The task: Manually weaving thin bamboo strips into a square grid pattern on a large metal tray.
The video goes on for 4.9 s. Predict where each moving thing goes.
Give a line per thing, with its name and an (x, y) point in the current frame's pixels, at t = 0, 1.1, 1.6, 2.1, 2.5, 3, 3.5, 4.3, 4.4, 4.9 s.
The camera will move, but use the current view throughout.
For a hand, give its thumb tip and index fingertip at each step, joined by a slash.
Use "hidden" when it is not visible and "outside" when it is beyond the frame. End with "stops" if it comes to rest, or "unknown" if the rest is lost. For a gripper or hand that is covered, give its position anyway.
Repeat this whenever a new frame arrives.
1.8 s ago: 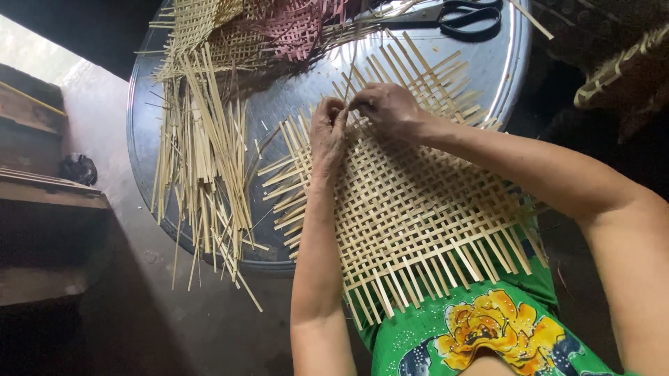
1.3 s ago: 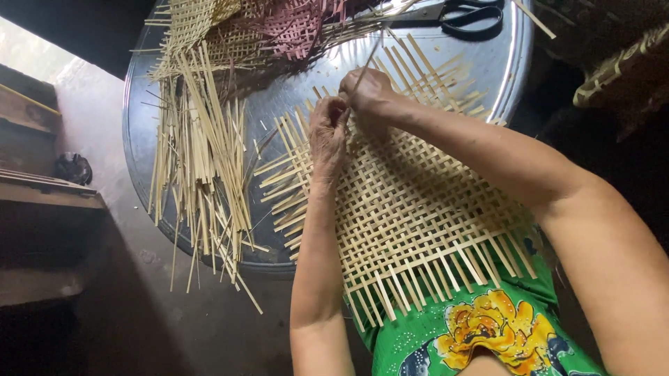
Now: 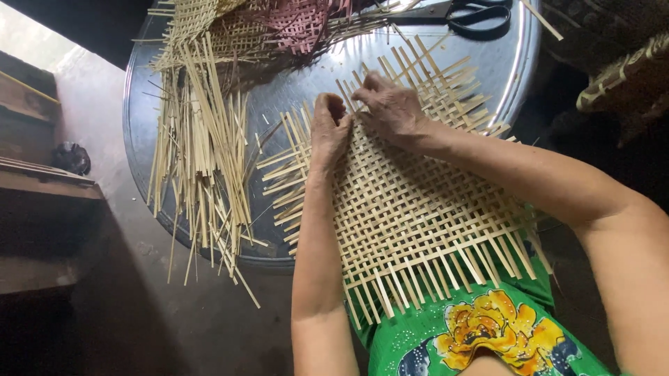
single thin bamboo strip: (352, 113) (362, 108) (363, 104) (361, 105) (359, 105) (361, 106) (364, 106) stops
left hand: (349, 116)/(344, 104) (388, 109)/(384, 102) (367, 95)/(366, 95) (362, 91)/(362, 98) (354, 89)/(358, 95) (365, 104)/(363, 105) (374, 109)/(373, 102) (396, 89)/(390, 96) (384, 85)/(382, 97) (378, 86)/(379, 93)
right hand: (361, 109)/(357, 99) (385, 120)/(391, 124) (368, 84)/(373, 93) (365, 99)/(371, 99) (367, 102)/(370, 99) (367, 104)/(371, 102) (390, 110)/(391, 107) (400, 113)/(399, 107) (399, 112)/(398, 105) (388, 78)/(386, 84)

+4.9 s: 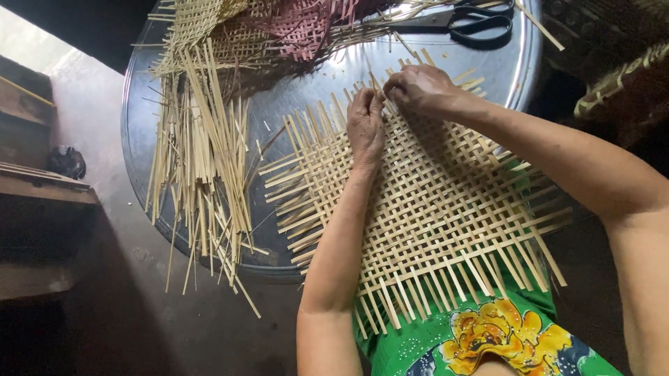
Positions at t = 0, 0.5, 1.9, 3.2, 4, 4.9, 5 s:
left hand: (380, 94)/(381, 101) (372, 92)/(378, 97) (361, 94)/(366, 99) (407, 105)/(407, 92) (388, 88)/(387, 93) (383, 87)/(380, 91) (382, 90)/(384, 95)
right hand: (390, 86)/(387, 92) (376, 93)/(374, 86) (375, 98)/(381, 95) (413, 123)/(417, 117) (396, 89)/(389, 89) (389, 92)/(395, 87) (387, 95)/(393, 86)

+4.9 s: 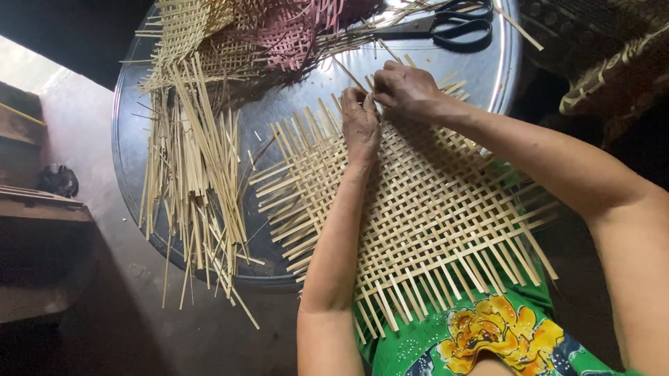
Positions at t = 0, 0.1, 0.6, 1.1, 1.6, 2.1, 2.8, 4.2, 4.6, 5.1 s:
left hand: (369, 94)/(366, 97) (368, 96)/(370, 101) (372, 105)/(367, 94) (346, 102)/(352, 90) (357, 102)/(354, 102) (357, 103)/(353, 104) (362, 101)/(361, 100) (366, 105)/(364, 102) stops
right hand: (375, 97)/(380, 92) (374, 100)/(379, 91) (386, 107)/(389, 100) (386, 109)/(384, 98) (364, 96)/(369, 98) (361, 106)/(373, 99) (429, 108)/(424, 105) (516, 281)/(522, 270) (515, 255)/(515, 240) (524, 301)/(517, 276)

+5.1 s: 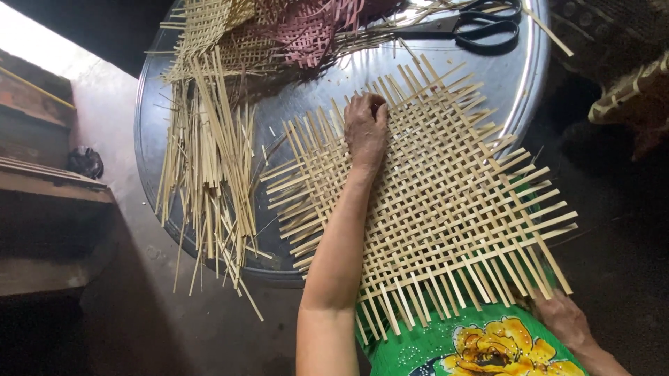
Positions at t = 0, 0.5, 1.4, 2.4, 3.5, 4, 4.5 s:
left hand: (384, 105)/(383, 102) (384, 104)/(383, 102) (384, 104)/(384, 103) (386, 104)/(383, 102) (384, 103)/(383, 101) (417, 107)/(418, 88) (400, 89)/(401, 93)
right hand: (537, 313)/(531, 288) (533, 303)/(528, 286) (555, 292)/(528, 279) (555, 274)/(525, 263) (546, 302)/(511, 279) (653, 147)/(638, 148) (410, 92)/(404, 93)

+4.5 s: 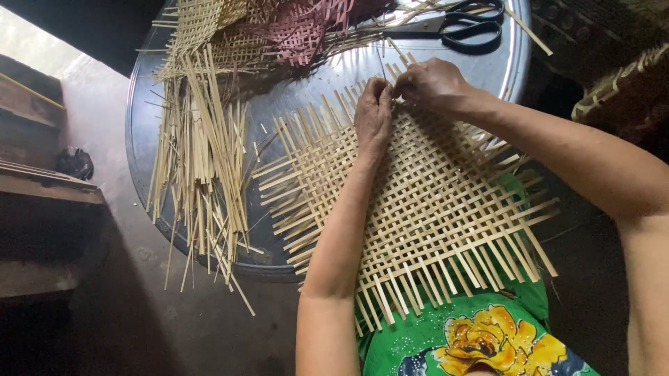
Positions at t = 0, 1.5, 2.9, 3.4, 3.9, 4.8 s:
left hand: (390, 86)/(391, 91) (393, 96)/(391, 100) (414, 81)/(409, 84) (411, 83)/(407, 87) (407, 80)/(404, 86) (410, 94)/(403, 85)
right hand: (399, 89)/(394, 91) (395, 95)/(399, 90) (410, 76)/(411, 83) (407, 85)/(411, 84) (409, 85)/(411, 78) (422, 78)/(425, 70)

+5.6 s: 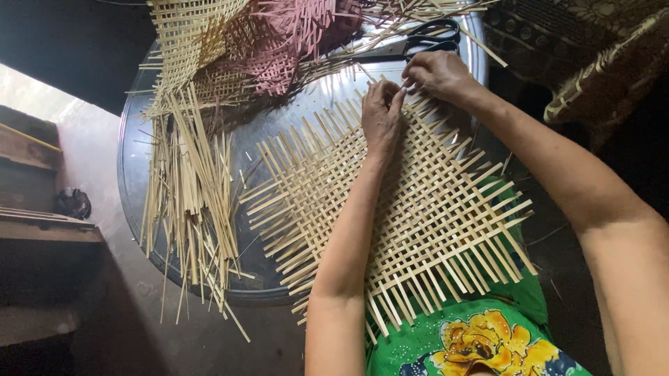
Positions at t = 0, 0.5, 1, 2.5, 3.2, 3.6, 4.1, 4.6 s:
single thin bamboo strip: (346, 136) (345, 134) (346, 133) (331, 145) (333, 143) (333, 140) stops
left hand: (406, 89)/(400, 93) (390, 87)/(390, 91) (385, 93)/(381, 83) (283, 172)/(278, 167) (276, 181)/(274, 188) (329, 167)/(313, 154) (331, 163)/(312, 156) (334, 165)/(312, 157)
right hand: (407, 70)/(403, 75) (395, 88)/(396, 84) (409, 83)/(413, 81) (356, 129)/(355, 123) (354, 134)/(342, 127) (359, 122)/(357, 117) stops

